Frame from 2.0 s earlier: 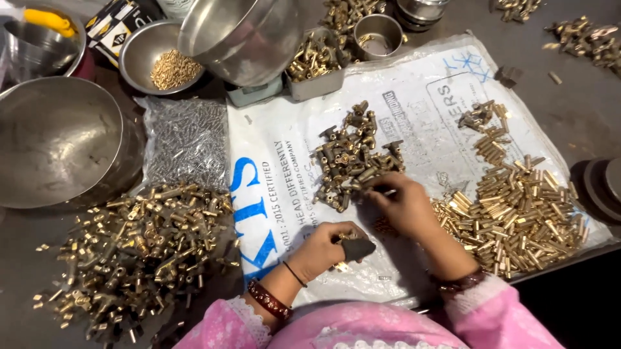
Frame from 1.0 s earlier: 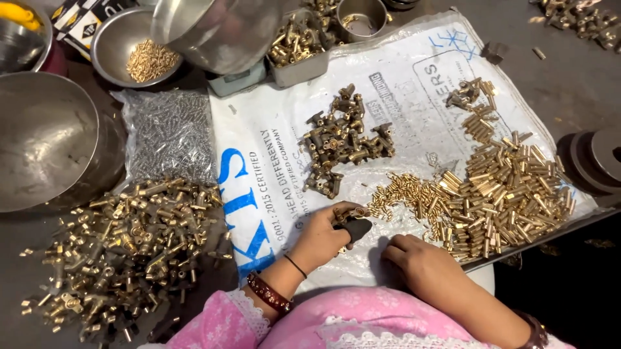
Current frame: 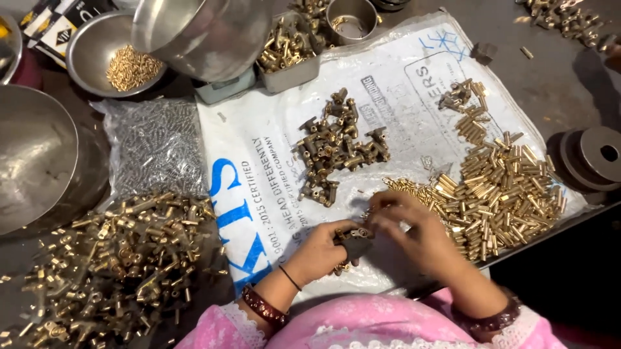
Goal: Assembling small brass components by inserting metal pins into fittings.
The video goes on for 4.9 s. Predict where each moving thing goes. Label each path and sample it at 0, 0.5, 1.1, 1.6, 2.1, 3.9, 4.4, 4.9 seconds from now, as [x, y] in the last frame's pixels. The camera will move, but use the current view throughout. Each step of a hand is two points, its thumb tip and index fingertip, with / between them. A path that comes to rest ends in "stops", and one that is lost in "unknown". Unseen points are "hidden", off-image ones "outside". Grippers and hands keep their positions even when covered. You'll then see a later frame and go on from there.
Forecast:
bunch of brass T-fittings: [349, 242] [349, 248] [347, 246] [344, 255] [333, 241] hidden hidden hidden
left hand: [357, 249]/[368, 233] [363, 252]/[366, 244] [363, 246]/[373, 237] [357, 240]/[366, 239] [331, 201]/[350, 228] outside/[257, 333] unknown
right hand: [380, 229]/[373, 220] [447, 188]/[451, 175] [368, 221]/[364, 217] [370, 235]/[360, 219] [360, 193]/[361, 185] [370, 262]/[370, 249] [374, 275]/[369, 260] [372, 261]/[368, 247]

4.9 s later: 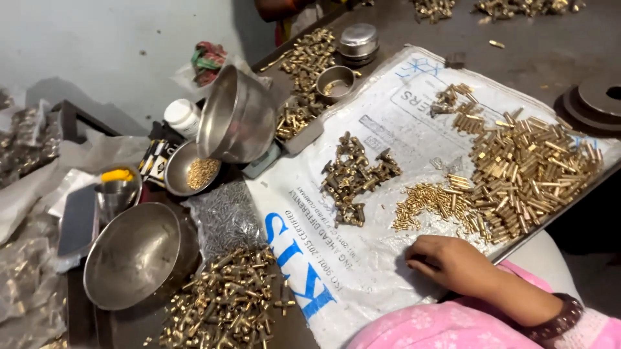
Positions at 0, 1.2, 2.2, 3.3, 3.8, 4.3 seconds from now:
bunch of brass T-fittings: hidden hidden [359, 226] [386, 280] outside hidden
left hand: outside [319, 283]/[329, 293] [364, 235]/[373, 221] [389, 287]/[402, 274] outside outside
right hand: [414, 268]/[408, 258] [466, 266]/[439, 262] [407, 188]/[399, 176] [485, 280]/[476, 277] outside/[492, 342] outside/[479, 345]

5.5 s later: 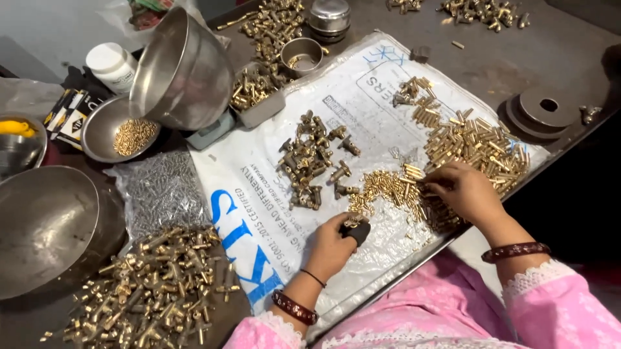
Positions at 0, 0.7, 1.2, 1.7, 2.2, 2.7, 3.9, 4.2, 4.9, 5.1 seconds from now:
bunch of brass T-fittings: [352, 223] [355, 239] [354, 243] [357, 244] [349, 241] [357, 248] [363, 265] [362, 264] [352, 260] [352, 257]
left hand: [357, 235]/[360, 218] [364, 249]/[373, 235] [365, 251]/[364, 234] [368, 257]/[367, 239] [364, 249]/[364, 230] [364, 265]/[377, 245] [368, 243]/[377, 264] [365, 239]/[376, 263] [347, 227]/[362, 261] [345, 225]/[362, 254]
right hand: [430, 188]/[428, 179] [426, 194]/[429, 185] [364, 242]/[361, 229] [370, 234]/[362, 234] [428, 159]/[425, 151] [408, 175]/[411, 164] [405, 195]/[399, 187] [382, 210]/[384, 204] [386, 213]/[388, 206] [388, 209]/[387, 199]

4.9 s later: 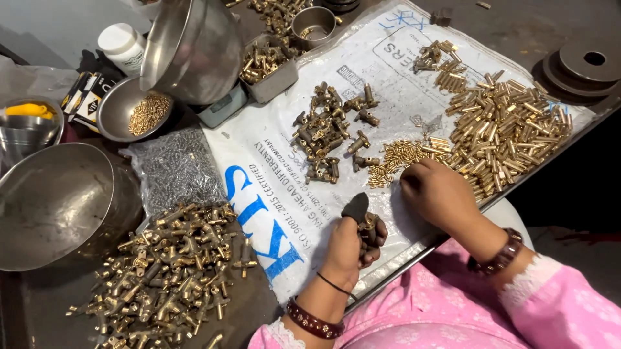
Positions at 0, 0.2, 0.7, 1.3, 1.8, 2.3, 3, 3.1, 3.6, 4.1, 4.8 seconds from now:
bunch of brass T-fittings: [368, 233] [368, 230] [368, 231] [375, 242] [377, 243] [350, 214] [269, 234] [298, 214] [391, 205] [391, 199] [395, 202]
left hand: [361, 199]/[378, 233] [359, 197]/[379, 227] [355, 200]/[371, 220] [370, 211]/[383, 237] [382, 224]/[395, 242] [367, 220]/[373, 209] [277, 246]/[294, 220] [304, 226]/[320, 202] [404, 220]/[410, 208] [397, 210]/[403, 195] [405, 217]/[416, 202]
right hand: [403, 185]/[406, 178] [405, 180]/[404, 171] [380, 228]/[378, 215] [388, 238]/[387, 229] [365, 169]/[360, 151] [424, 182]/[415, 171] [446, 203]/[447, 191] [448, 201]/[448, 194] [437, 191]/[427, 177] [409, 185]/[407, 177] [444, 146]/[445, 138]

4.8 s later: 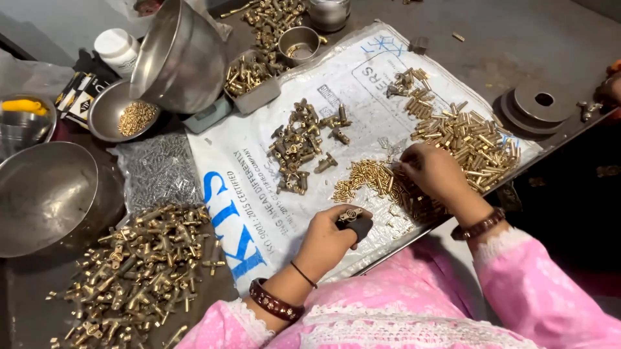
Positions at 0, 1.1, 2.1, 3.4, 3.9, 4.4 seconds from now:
bunch of brass T-fittings: [350, 216] [335, 231] [313, 223] [321, 223] [327, 220] [325, 228]
left hand: [358, 230]/[369, 217] [343, 212]/[354, 220] [311, 191]/[325, 213] [330, 224]/[341, 214] [334, 224]/[341, 212] [332, 227]/[345, 222]
right hand: [404, 167]/[406, 159] [352, 212]/[343, 199] [325, 212]/[326, 204] [331, 195]/[326, 185] [372, 173]/[366, 165] [410, 154]/[405, 145]

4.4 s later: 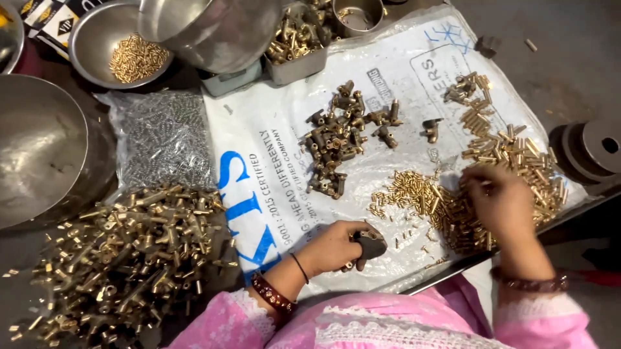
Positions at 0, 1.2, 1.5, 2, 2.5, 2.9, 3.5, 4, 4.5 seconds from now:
bunch of brass T-fittings: [359, 246] [358, 248] [359, 248] [361, 251] [362, 238] [365, 245] [372, 232] [364, 244] [363, 239]
left hand: [367, 248]/[383, 244] [365, 249]/[384, 244] [365, 249]/[386, 245] [372, 256]/[383, 245] [367, 246]/[380, 224] [372, 246]/[384, 241] [379, 240]/[388, 227] [378, 232]/[385, 237] [372, 215]/[379, 237]
right hand: [470, 182]/[467, 172] [448, 235]/[449, 229] [449, 230]/[459, 224] [391, 250]/[391, 239] [394, 222]/[392, 209] [453, 196]/[451, 184] [397, 219]/[389, 207] [393, 236]/[387, 204] [404, 176]/[404, 169]

